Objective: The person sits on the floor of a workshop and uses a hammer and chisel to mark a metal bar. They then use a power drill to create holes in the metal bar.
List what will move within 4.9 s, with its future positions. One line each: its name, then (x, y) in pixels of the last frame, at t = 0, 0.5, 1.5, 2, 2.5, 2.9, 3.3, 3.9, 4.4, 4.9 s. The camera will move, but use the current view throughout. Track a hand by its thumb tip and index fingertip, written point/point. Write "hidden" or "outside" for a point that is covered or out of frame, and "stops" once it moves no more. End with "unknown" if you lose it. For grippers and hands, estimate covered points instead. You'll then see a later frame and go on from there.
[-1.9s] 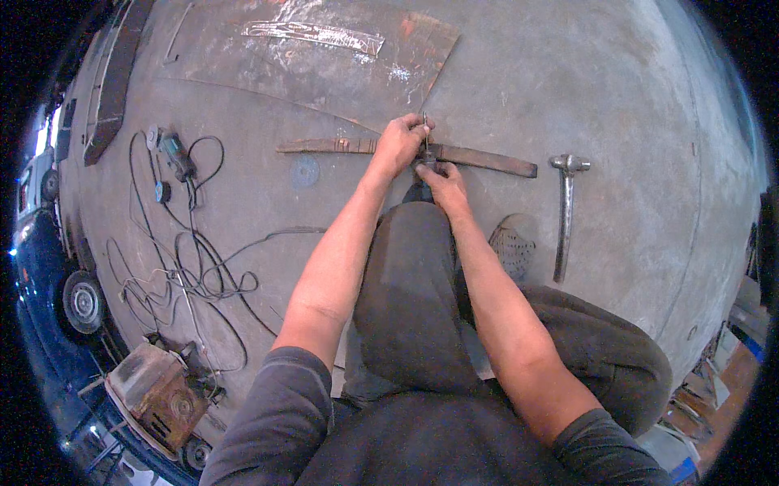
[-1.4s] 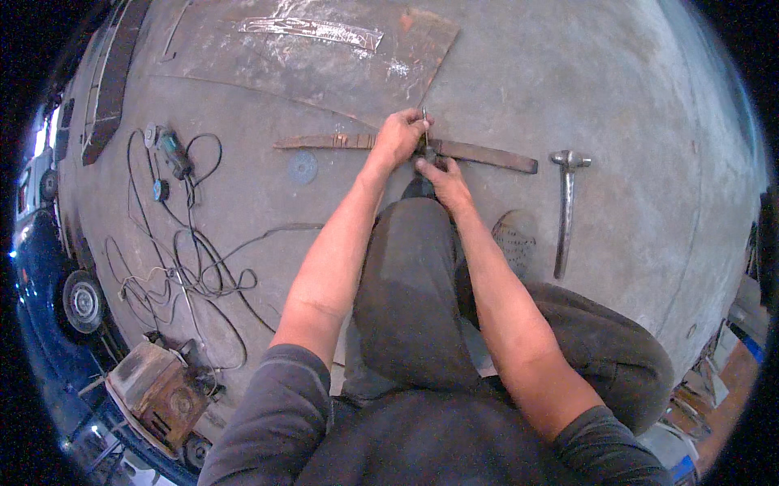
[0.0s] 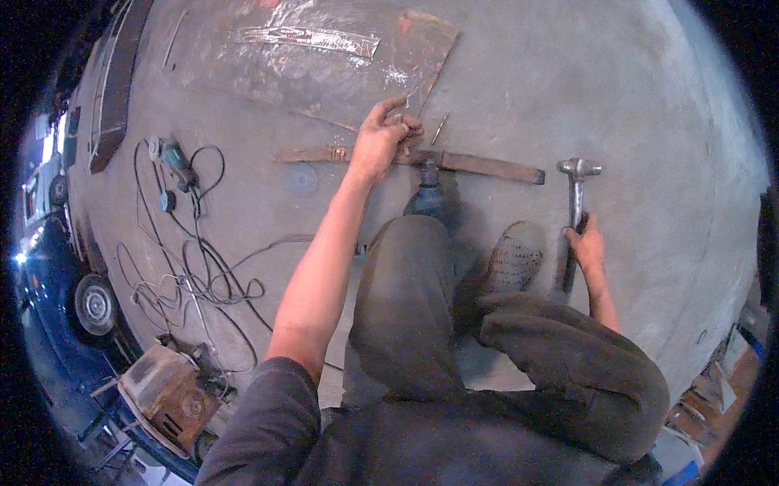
ball-peen hammer: (577, 209) (578, 194) (501, 193) (498, 189) (507, 179) (509, 180) (506, 184) (505, 184) (497, 191) (492, 191)
small metal chisel punch: (405, 136) (429, 141) hidden hidden (435, 147) (431, 149) (434, 149) (432, 150) hidden hidden
left hand: (408, 126)/(411, 112) (437, 152)/(438, 139) (439, 161)/(438, 153) (436, 162)/(437, 153) (436, 159)/(435, 150) (433, 159)/(433, 148) (436, 161)/(436, 149) (433, 161)/(431, 154) (429, 162)/(433, 151) (436, 162)/(435, 151)
right hand: (567, 228)/(582, 214) (565, 210)/(567, 202) (494, 207)/(497, 176) (492, 207)/(494, 176) (496, 199)/(499, 167) (502, 202)/(501, 171) (497, 202)/(498, 174) (499, 206)/(496, 167) (491, 210)/(488, 175) (488, 207)/(491, 173)

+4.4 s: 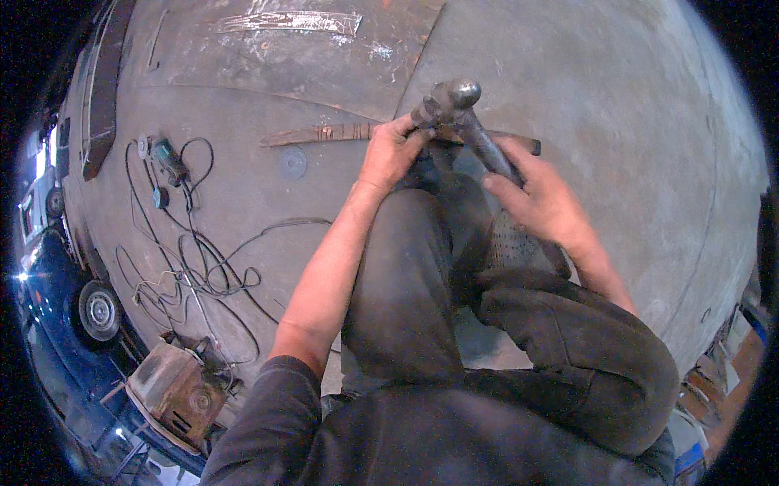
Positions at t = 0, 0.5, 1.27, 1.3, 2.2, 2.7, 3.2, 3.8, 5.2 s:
ball-peen hammer: (495, 162) (491, 162) (584, 218) (581, 217) (567, 216) stops
thin drill bit: (436, 94) (436, 94) (438, 91) (436, 92) (417, 110) (415, 112) (434, 107) stops
left hand: (425, 135)/(428, 124) (432, 135)/(431, 124) (435, 101)/(422, 96) (435, 100)/(422, 96) (418, 117)/(411, 116) (418, 123)/(410, 122) (434, 116)/(427, 115) stops
right hand: (490, 181)/(486, 146) (486, 178)/(489, 144) (573, 223)/(589, 213) (572, 224)/(587, 214) (556, 220)/(576, 208) (577, 198)/(585, 183) (433, 152)/(444, 153) (419, 144)/(420, 144) (424, 141)/(425, 142)

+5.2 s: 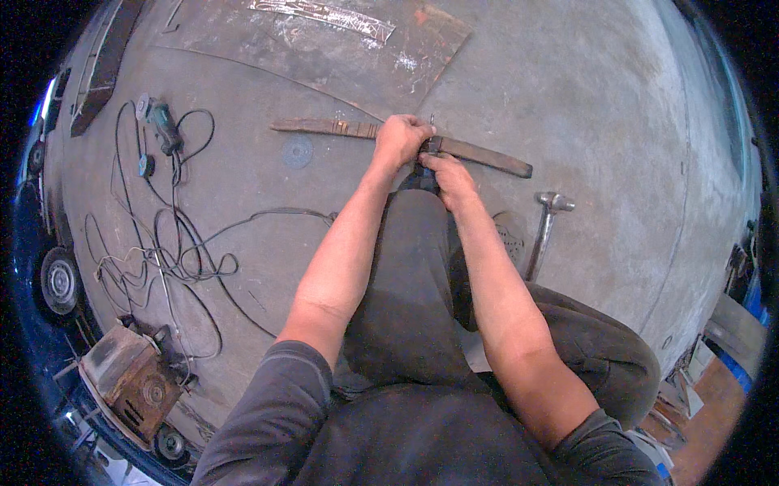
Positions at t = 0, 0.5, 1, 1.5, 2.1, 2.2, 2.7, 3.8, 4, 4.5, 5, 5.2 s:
ball-peen hammer: (544, 231) (544, 231) (544, 231) (544, 231) (544, 231) (544, 231) (544, 231) (561, 219) (558, 172) (471, 154) (490, 147) (501, 118)
left hand: (433, 129)/(423, 131) (426, 130)/(415, 133) (431, 129)/(418, 133) (426, 130)/(414, 133) (429, 138)/(422, 133) (426, 143)/(420, 136) (419, 139)/(413, 131) (414, 137)/(411, 132) (414, 140)/(407, 133) (418, 145)/(413, 138) stops
right hand: (421, 152)/(420, 154) (416, 154)/(413, 156) (425, 153)/(418, 153) (423, 153)/(414, 156) (425, 155)/(418, 154) (424, 156)/(417, 156) (422, 171)/(427, 165) (556, 212)/(556, 206) (555, 167)/(549, 154) (459, 149)/(463, 141) (478, 148)/(479, 140) (496, 125)/(491, 115)

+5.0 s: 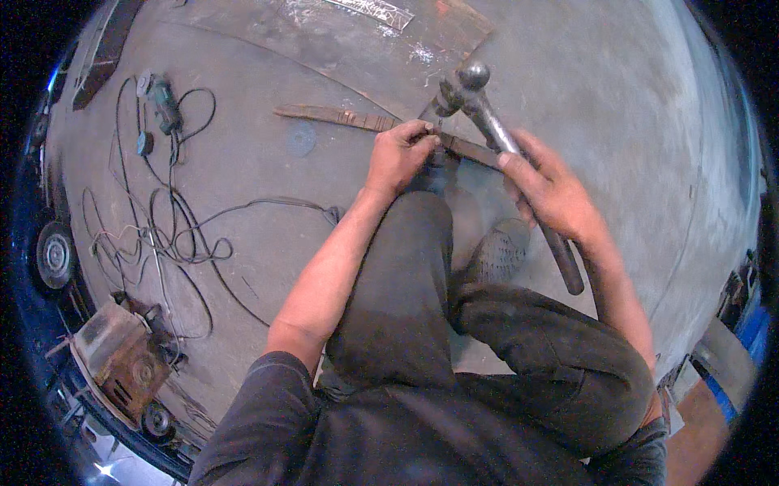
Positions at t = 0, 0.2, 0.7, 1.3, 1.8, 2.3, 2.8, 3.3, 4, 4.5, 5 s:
ball-peen hammer: (514, 160) (533, 134) (515, 158) (513, 180) (528, 169) (515, 180) (526, 171) (541, 179) (527, 197) (522, 189) (524, 190)
small metal chisel punch: (432, 130) (435, 130) (437, 132) (440, 137) (432, 128) (446, 136) (438, 133) (397, 133) (405, 129) (411, 126) (430, 125)
left hand: (435, 141)/(429, 132) (437, 140)/(432, 127) (438, 143)/(433, 129) (441, 147)/(438, 135) (435, 137)/(429, 125) (445, 143)/(441, 129) (438, 142)/(435, 129) (411, 143)/(401, 129) (435, 162)/(433, 158) (413, 137)/(415, 127) (431, 134)/(428, 123)
right hand: (500, 159)/(501, 148) (525, 140)/(518, 125) (500, 170)/(505, 158) (500, 177)/(505, 180) (511, 163)/(514, 158) (509, 170)/(511, 164) (509, 167)/(515, 163) (525, 164)/(520, 171) (508, 181)/(505, 179) stops

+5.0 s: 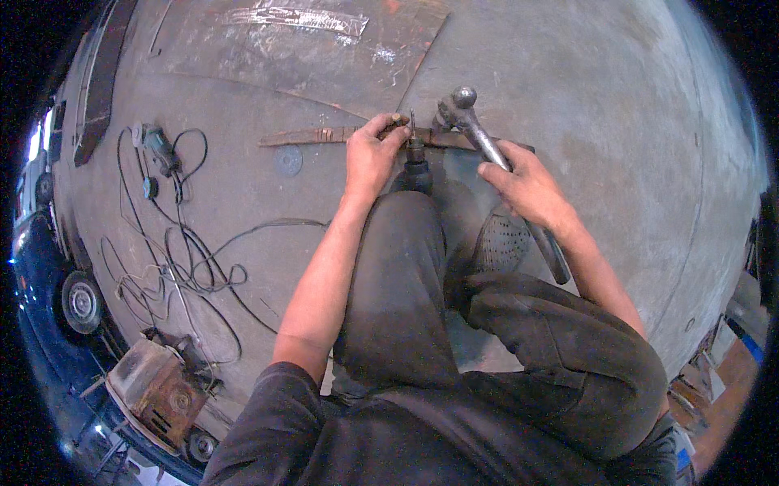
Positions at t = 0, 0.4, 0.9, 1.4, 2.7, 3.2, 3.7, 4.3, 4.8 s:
ball-peen hammer: (503, 168) (495, 148) (497, 109) (481, 161) (503, 171) (503, 168) (495, 155) (482, 158) (503, 148)
small metal chisel punch: (402, 122) (410, 123) (408, 126) (409, 137) (380, 142) (406, 124) (419, 129) (422, 133) (406, 131)
left hand: (404, 131)/(400, 120) (414, 133)/(408, 121) (412, 136)/(408, 126) (409, 139)/(404, 131) (389, 148)/(398, 140) (409, 132)/(408, 125) (419, 136)/(414, 125) (423, 141)/(417, 130) (412, 137)/(402, 125)
right hand: (484, 168)/(487, 156) (479, 151)/(490, 143) (477, 126)/(487, 118) (464, 160)/(480, 153) (485, 162)/(492, 166) (484, 160)/(491, 162) (484, 157)/(490, 145) (464, 150)/(481, 140) (483, 140)/(494, 135)

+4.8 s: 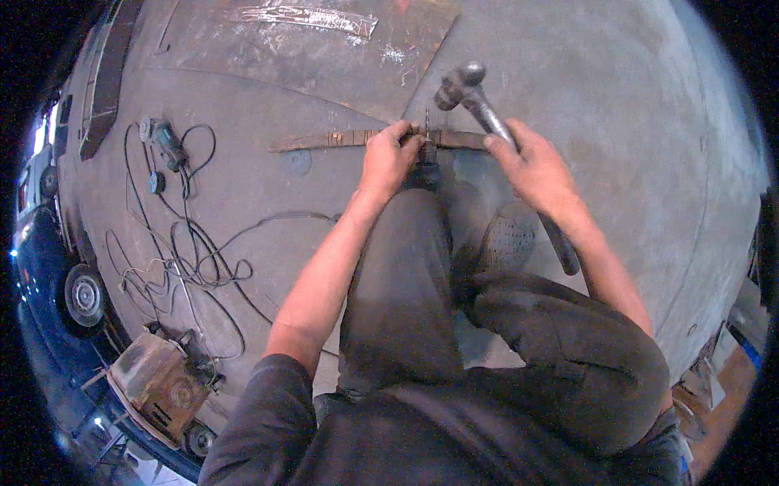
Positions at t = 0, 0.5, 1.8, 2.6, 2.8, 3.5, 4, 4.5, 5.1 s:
ball-peen hammer: (510, 148) (519, 166) (510, 171) (496, 161) (509, 122) (497, 145) (511, 150) (528, 126) (523, 150)
left hand: (420, 136)/(411, 124) (430, 155)/(424, 159) (419, 130)/(418, 117) (430, 138)/(425, 125) (425, 141)/(420, 129) (419, 133)/(414, 126) (428, 132)/(420, 122) (434, 137)/(429, 125) (426, 135)/(420, 125)
right hand: (490, 141)/(502, 136) (501, 153)/(505, 156) (491, 161)/(501, 158) (477, 149)/(489, 141) (489, 132)/(504, 121) (482, 143)/(494, 140) (498, 149)/(506, 142) (525, 122)/(517, 120) (512, 148)/(528, 137)

